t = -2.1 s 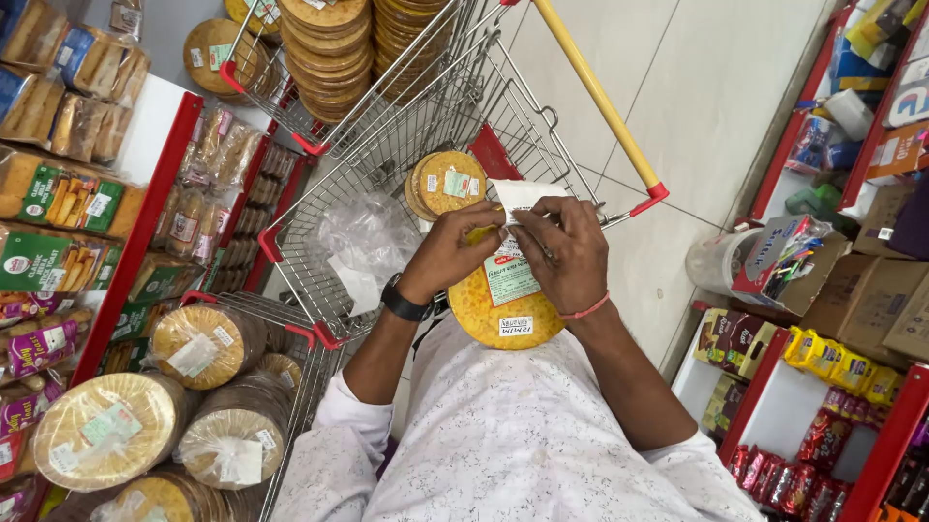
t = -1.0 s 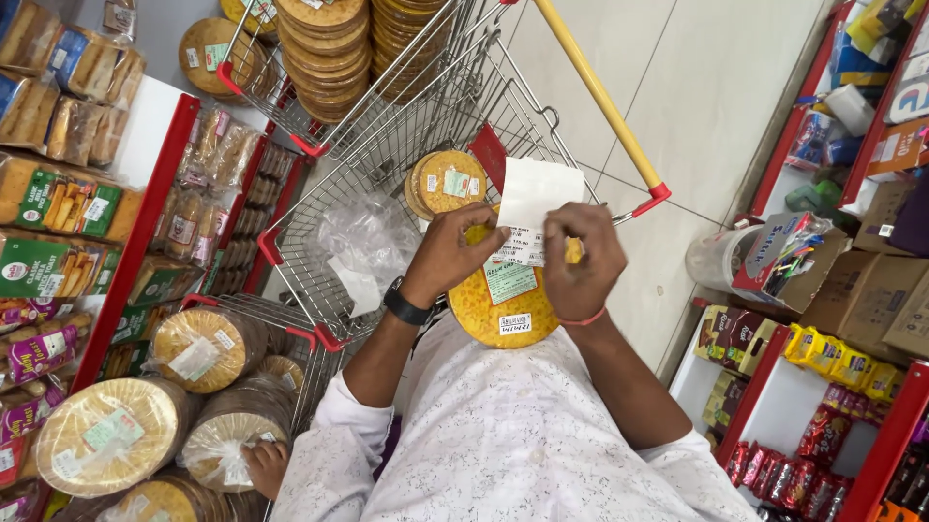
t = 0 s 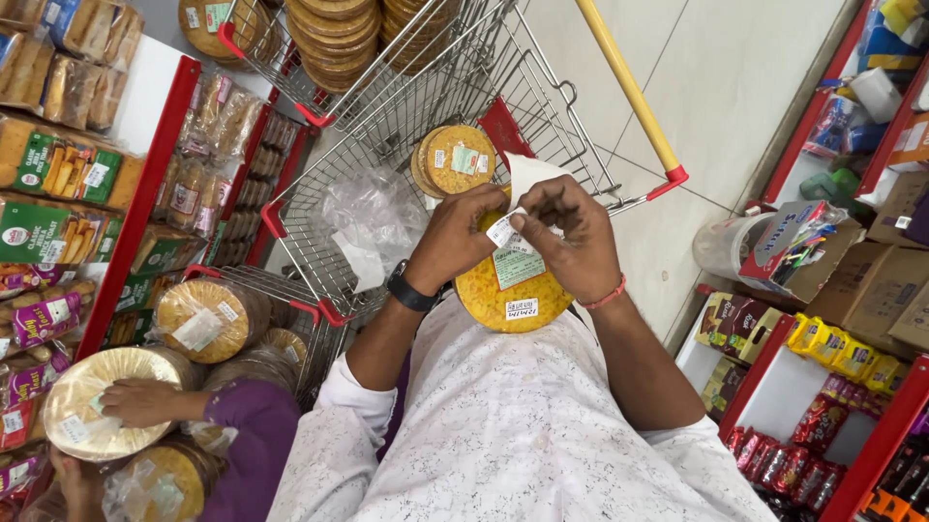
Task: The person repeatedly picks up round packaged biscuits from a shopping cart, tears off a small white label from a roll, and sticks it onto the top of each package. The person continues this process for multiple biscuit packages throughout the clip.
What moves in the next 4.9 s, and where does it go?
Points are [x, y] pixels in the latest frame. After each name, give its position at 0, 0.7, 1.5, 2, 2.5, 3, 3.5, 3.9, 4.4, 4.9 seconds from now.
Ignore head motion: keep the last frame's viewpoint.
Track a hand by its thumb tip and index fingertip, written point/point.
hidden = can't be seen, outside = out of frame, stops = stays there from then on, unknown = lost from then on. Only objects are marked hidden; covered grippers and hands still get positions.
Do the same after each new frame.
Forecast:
round yellow biscuit pack: [514, 270] [530, 258] [538, 255] [536, 255] [533, 255] [518, 232] [485, 176] [477, 151] [468, 122] [468, 93]
white label sheet: [534, 187] [518, 198] [516, 186] [521, 190] [515, 194] [472, 160] [454, 149] [445, 129] [446, 113] [442, 108]
small white price label: [504, 228] [617, 201] [578, 234] [577, 230] [576, 229] [549, 203] [510, 154] [492, 129] [478, 106] [478, 80]
left hand: [507, 227]/[506, 205] [482, 197]/[495, 198] [481, 191]/[486, 200] [484, 194]/[491, 204] [480, 199]/[491, 205] [440, 174]/[457, 174] [429, 160]/[437, 144] [425, 137]/[436, 138] [434, 120]/[439, 121] [438, 122]/[444, 125]
right hand: [516, 220]/[527, 206] [597, 236]/[643, 201] [577, 239]/[606, 219] [567, 234]/[601, 218] [567, 223]/[603, 191] [577, 205]/[571, 192] [530, 175]/[527, 155] [510, 148]/[511, 141] [489, 123]/[488, 117] [492, 111]/[491, 123]

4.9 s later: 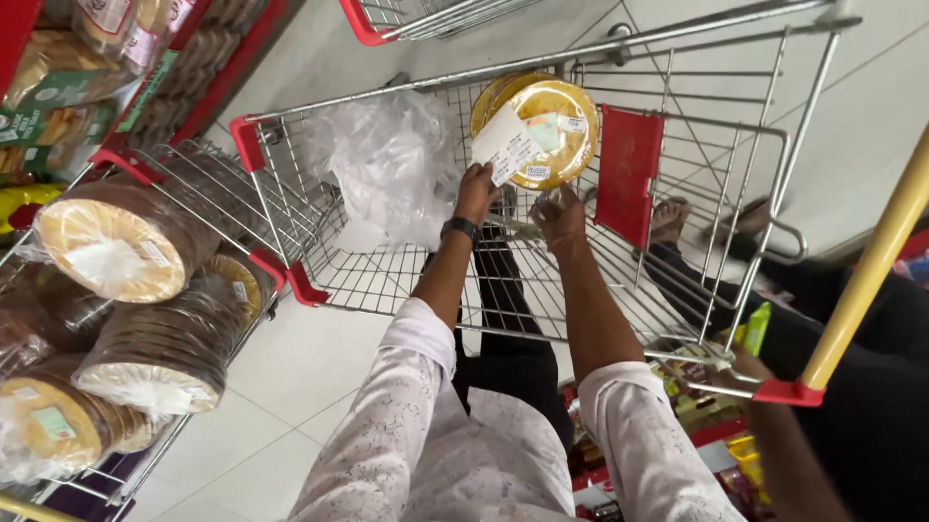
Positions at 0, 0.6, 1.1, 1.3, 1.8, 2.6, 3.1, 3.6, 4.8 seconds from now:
round yellow biscuit pack: [549, 133] [538, 123] [532, 177] stops
white label sheet: [504, 145] [500, 138] [491, 235] [443, 315] outside outside outside outside outside
small white price label: [572, 125] [562, 112] [561, 166] stops
left hand: [489, 164]/[494, 167] [484, 157]/[490, 151] [467, 243]/[465, 243] [441, 357]/[376, 302] outside outside outside outside outside
right hand: [566, 183]/[556, 184] [558, 166]/[546, 162] [517, 248]/[533, 239] [482, 323]/[500, 322] outside outside outside outside outside

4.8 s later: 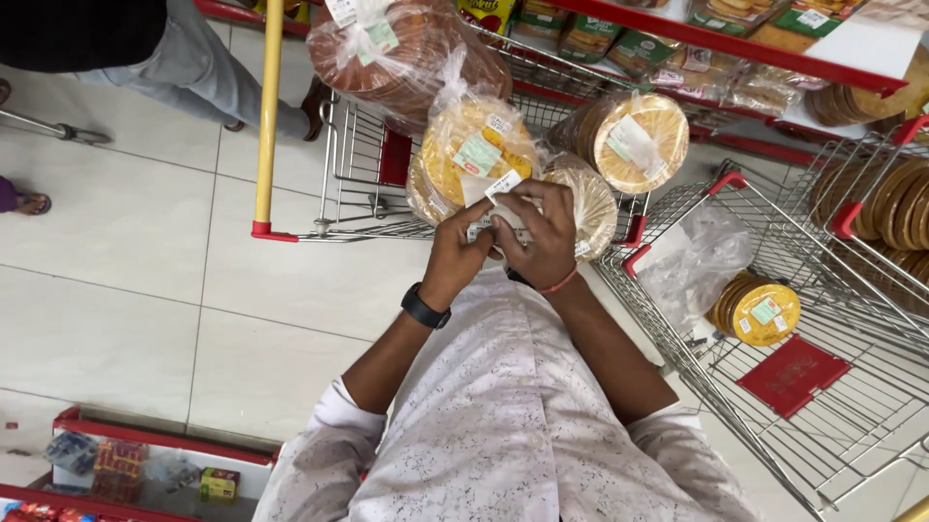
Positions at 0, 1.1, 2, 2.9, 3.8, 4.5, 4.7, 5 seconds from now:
round yellow biscuit pack: [478, 151] [445, 163] [447, 167] [443, 167] [490, 140] [478, 194] [478, 197] [482, 200]
white label sheet: [486, 207] [355, 147] [353, 150] [353, 157] [387, 103] [438, 107] [437, 107] [446, 112]
small white price label: [504, 184] [508, 94] [508, 88] hidden [596, 151] [495, 174] [486, 177] [487, 179]
left hand: [492, 229]/[501, 197] [406, 193]/[364, 152] [398, 195]/[361, 156] [398, 193]/[364, 157] [430, 149]/[430, 129] [441, 151]/[448, 147] [448, 166]/[449, 147] [458, 166]/[458, 150]
right hand: [498, 216]/[500, 194] [473, 153]/[487, 90] [458, 144]/[487, 76] [450, 135]/[475, 72] [531, 151]/[578, 132] [468, 161]/[474, 149] [465, 163]/[469, 156] [465, 160]/[477, 151]

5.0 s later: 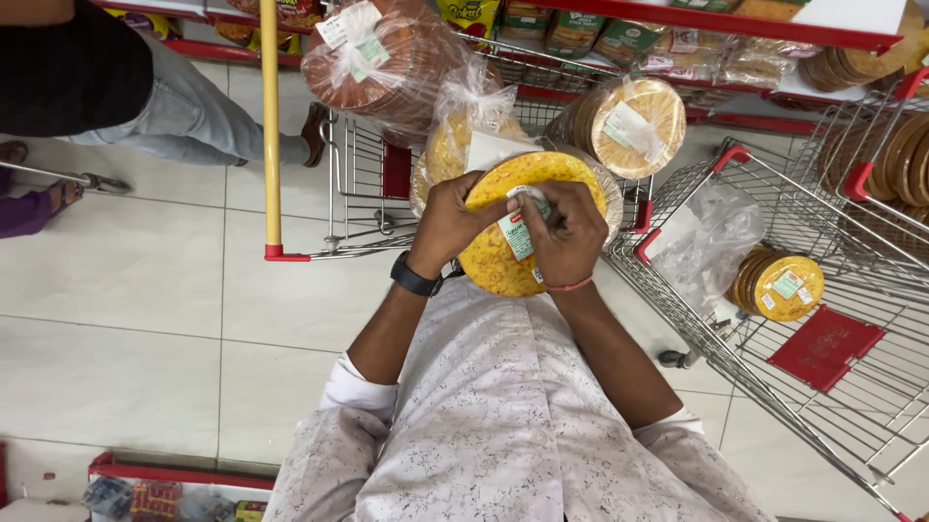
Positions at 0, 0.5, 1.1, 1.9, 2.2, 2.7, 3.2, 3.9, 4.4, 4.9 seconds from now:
round yellow biscuit pack: [528, 223] [535, 242] [693, 256] [788, 324] [801, 303] [806, 285] stops
white label sheet: [496, 151] [524, 159] [680, 209] [769, 294] [785, 309] [856, 320] [728, 263] [495, 262] [483, 279] [512, 256]
small white price label: [527, 197] [544, 205] [733, 245] [799, 339] [811, 319] [818, 300] stops
small white price label: hidden hidden hidden hidden hidden hidden hidden hidden [473, 256] [513, 244]
left hand: [514, 203]/[510, 185] [527, 206]/[527, 194] [697, 241]/[692, 244] [801, 311]/[790, 312] [789, 310]/[789, 299] [857, 331]/[861, 321] [721, 282]/[729, 260] [483, 279]/[482, 235] [486, 283]/[492, 254] [503, 273]/[509, 244]
right hand: [523, 198]/[534, 189] [585, 191]/[604, 176] [766, 308]/[755, 299] [815, 356]/[805, 351] [796, 340]/[796, 340] [875, 333]/[872, 332] [750, 287]/[762, 284] [494, 284]/[488, 277] [495, 260]/[490, 253] [514, 244]/[511, 236]

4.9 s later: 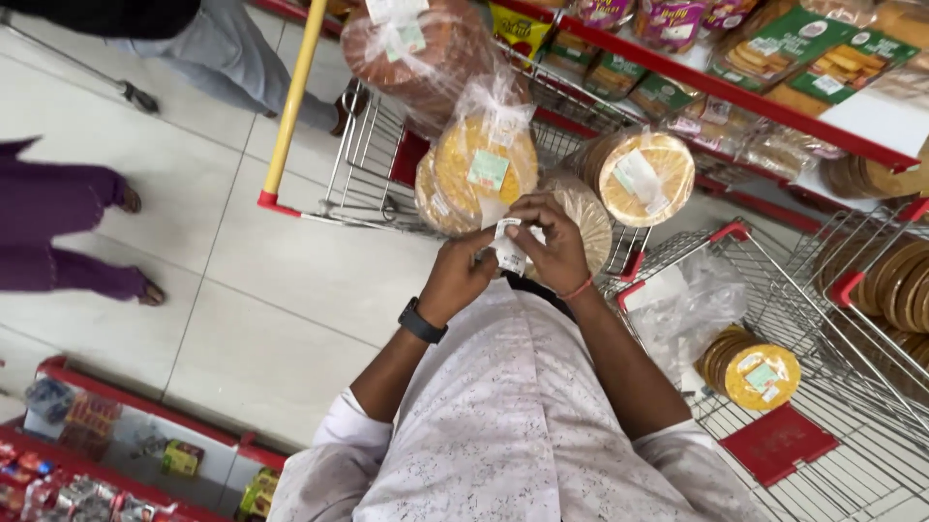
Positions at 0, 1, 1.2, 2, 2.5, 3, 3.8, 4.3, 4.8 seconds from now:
round yellow biscuit pack: [486, 165] [486, 165] [486, 165] [486, 165] [486, 165] [506, 155] [494, 137] [568, 124] [545, 128]
white label sheet: [504, 239] [429, 104] [424, 104] [503, 53] [492, 51] [491, 31] [486, 26] [458, 37] [506, 49]
small white price label: [508, 228] hidden hidden [568, 163] [578, 124] [550, 75] [560, 72] [692, 103] [656, 120]
left hand: [490, 254]/[504, 226] [482, 173]/[447, 123] [504, 162]/[448, 107] [521, 152]/[518, 77] [498, 79]/[484, 82] [498, 78]/[487, 56] [484, 81]/[474, 79] [466, 109]/[464, 59] [509, 98]/[514, 99]
right hand: [508, 228]/[508, 219] [522, 176]/[552, 119] [504, 167]/[545, 114] [560, 167]/[571, 158] [566, 144]/[585, 131] [518, 140]/[557, 81] [505, 142]/[562, 84] [596, 137]/[675, 125] [592, 148]/[652, 134]

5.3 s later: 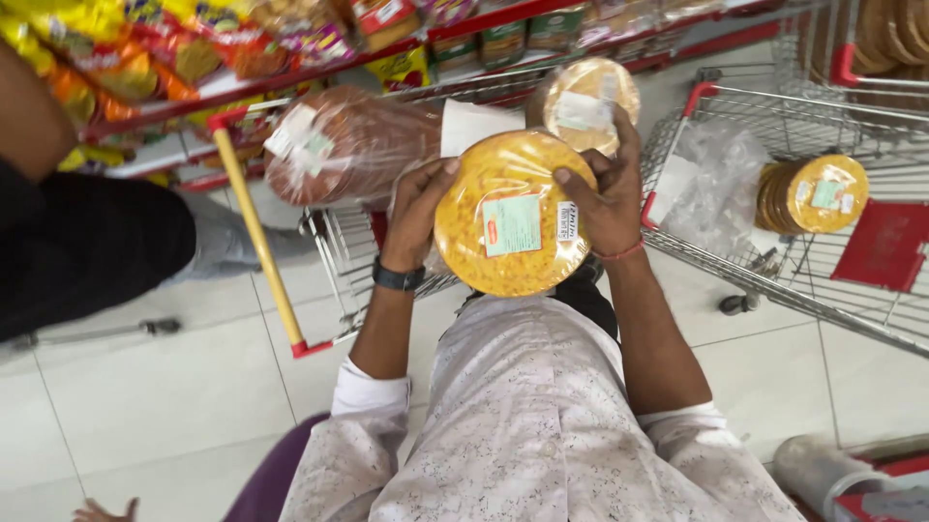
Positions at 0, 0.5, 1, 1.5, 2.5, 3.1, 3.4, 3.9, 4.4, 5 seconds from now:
round yellow biscuit pack: [515, 213] [860, 282] outside outside outside outside outside outside outside [896, 270]
white label sheet: [476, 128] [718, 173] outside outside outside outside outside outside [829, 260] [791, 228]
small white price label: [610, 90] [913, 276] outside outside outside outside outside outside [866, 309] [844, 265]
left hand: [454, 166]/[471, 171] [688, 241]/[690, 232] outside outside outside outside outside outside [837, 275]/[826, 270] [799, 249]/[796, 237]
right hand: [551, 179]/[600, 113] [800, 279]/[899, 284] outside outside outside outside outside outside [866, 342]/[865, 341] [823, 294]/[845, 296]

